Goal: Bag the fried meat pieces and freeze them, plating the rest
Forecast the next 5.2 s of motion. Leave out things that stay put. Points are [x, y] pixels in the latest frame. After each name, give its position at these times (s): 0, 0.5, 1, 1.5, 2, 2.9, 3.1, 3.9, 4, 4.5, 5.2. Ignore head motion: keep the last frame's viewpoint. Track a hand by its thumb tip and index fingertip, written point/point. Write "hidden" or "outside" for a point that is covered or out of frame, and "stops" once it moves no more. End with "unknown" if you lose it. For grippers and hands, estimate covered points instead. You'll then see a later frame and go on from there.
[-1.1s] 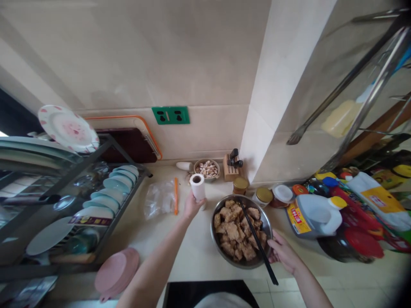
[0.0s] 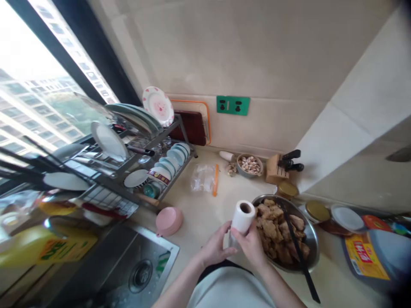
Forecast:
white roll of plastic bags: [241, 221] [242, 188] stops
clear zip bag with orange seal: [205, 179] [205, 179] [205, 179] [211, 200] [219, 228] [222, 237] [223, 242] [236, 243] [240, 244] [243, 253] [249, 246]
pair of black chopsticks: [297, 247] [297, 247] [297, 247] [297, 247] [334, 255] [355, 270] [352, 269] [339, 263] [327, 263] [322, 266] [326, 259]
fried meat piece: hidden hidden hidden hidden [269, 229] [269, 229] [269, 229] [260, 228] [251, 231] [248, 236] [235, 231]
left hand: [237, 252]/[234, 226] [212, 232]/[213, 227] [217, 182]/[214, 180] unknown
right hand: [233, 226]/[240, 216] [235, 189]/[245, 182] [261, 246]/[260, 238] [337, 299]/[320, 270] [327, 263]/[317, 255] [351, 265]/[345, 263] [351, 263]/[345, 262] [347, 259]/[338, 257] [336, 257]/[327, 255] [325, 259]/[315, 256] [323, 251]/[315, 250]

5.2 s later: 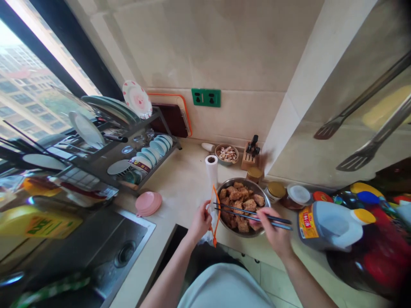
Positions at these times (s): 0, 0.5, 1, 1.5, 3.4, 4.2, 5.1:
clear zip bag with orange seal: [211, 217] [206, 212] [205, 216] [205, 218] [206, 214] stops
pair of black chopsticks: [253, 215] [279, 209] [282, 214] [250, 215] [294, 229] [238, 207] [284, 215]
fried meat piece: hidden hidden [250, 204] [205, 211] hidden hidden hidden
fried meat piece: hidden hidden hidden hidden [247, 203] [201, 206] hidden
left hand: [210, 216]/[211, 203] [201, 211]/[202, 199] [205, 211]/[203, 203] [201, 214]/[202, 205] [204, 210]/[202, 202] stops
right hand: [259, 213]/[257, 215] [283, 202]/[282, 204] [287, 209]/[285, 211] [257, 212]/[254, 215] [305, 235]/[303, 231] [240, 209]/[238, 210] [290, 211]/[288, 213]

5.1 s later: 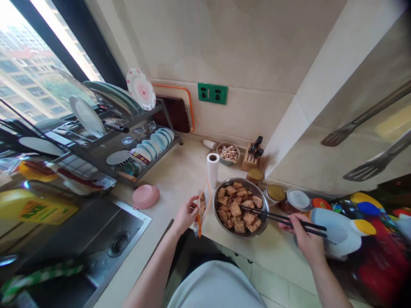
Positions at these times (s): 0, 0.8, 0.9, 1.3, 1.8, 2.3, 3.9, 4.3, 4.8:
pair of black chopsticks: [283, 219] [280, 216] [278, 216] [284, 217] [244, 210] [245, 212] hidden [243, 206] [222, 206]
fried meat piece: hidden hidden hidden [247, 205] [207, 204] hidden hidden hidden hidden
right hand: [289, 216]/[287, 218] [288, 212]/[286, 213] [285, 211]/[282, 212] [291, 213]/[287, 214] [251, 207]/[248, 210] [249, 208]/[247, 212] unknown

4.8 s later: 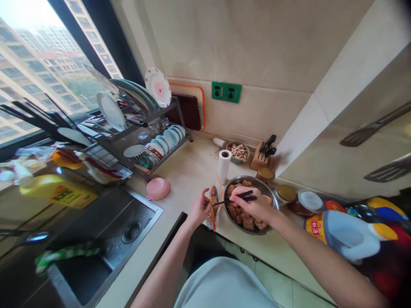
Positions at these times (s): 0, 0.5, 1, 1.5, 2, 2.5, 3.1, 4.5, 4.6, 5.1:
pair of black chopsticks: [236, 199] [320, 235] [299, 231] [308, 228] [296, 239] [289, 240] [274, 222] [296, 207] [303, 208] [314, 228]
fried meat piece: hidden hidden hidden hidden hidden [255, 205] [232, 194] hidden hidden hidden
right hand: [233, 196]/[235, 202] [330, 231]/[325, 233] [308, 231]/[304, 233] [323, 230]/[320, 230] [309, 240]/[306, 241] [295, 240]/[291, 241] [291, 233]/[284, 228] [302, 196]/[303, 201] [306, 196]/[307, 201] [314, 219]/[311, 224]

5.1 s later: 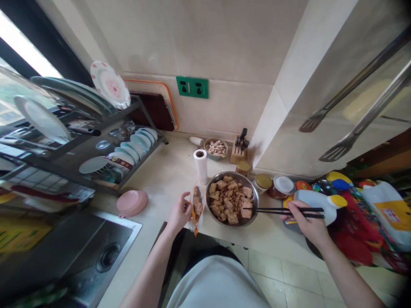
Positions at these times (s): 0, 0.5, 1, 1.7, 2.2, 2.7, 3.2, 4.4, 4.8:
pair of black chopsticks: [286, 211] [267, 206] [227, 205] [258, 200] [265, 208] [217, 210] [259, 200] [255, 198] [227, 209]
fried meat piece: [247, 212] [215, 197] [193, 198] hidden hidden hidden hidden hidden hidden
fried meat piece: hidden hidden hidden [227, 179] [226, 183] [192, 202] hidden hidden hidden
fried meat piece: hidden hidden hidden hidden hidden hidden hidden [225, 182] [190, 206]
right hand: [285, 203]/[284, 208] [280, 202]/[275, 204] [233, 204]/[231, 206] [264, 200]/[263, 201] [275, 212]/[271, 210] [222, 211]/[219, 213] [264, 194]/[262, 196] [260, 196]/[258, 198] [231, 207]/[230, 211]

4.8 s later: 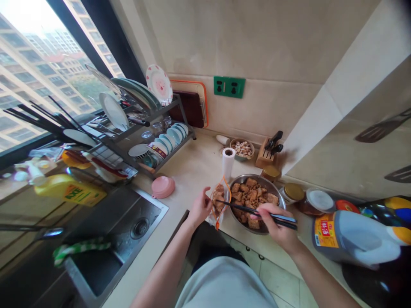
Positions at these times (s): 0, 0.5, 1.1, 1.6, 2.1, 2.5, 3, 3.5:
pair of black chopsticks: [256, 211] [283, 205] [258, 200] [263, 199] [253, 197] [278, 215] [279, 215] [271, 205]
right hand: [261, 210]/[258, 214] [290, 202]/[285, 204] [252, 196]/[251, 199] [262, 196]/[261, 198] [251, 196]/[250, 198] [289, 214]/[283, 215] [286, 211]/[282, 213] [282, 205]/[277, 206]

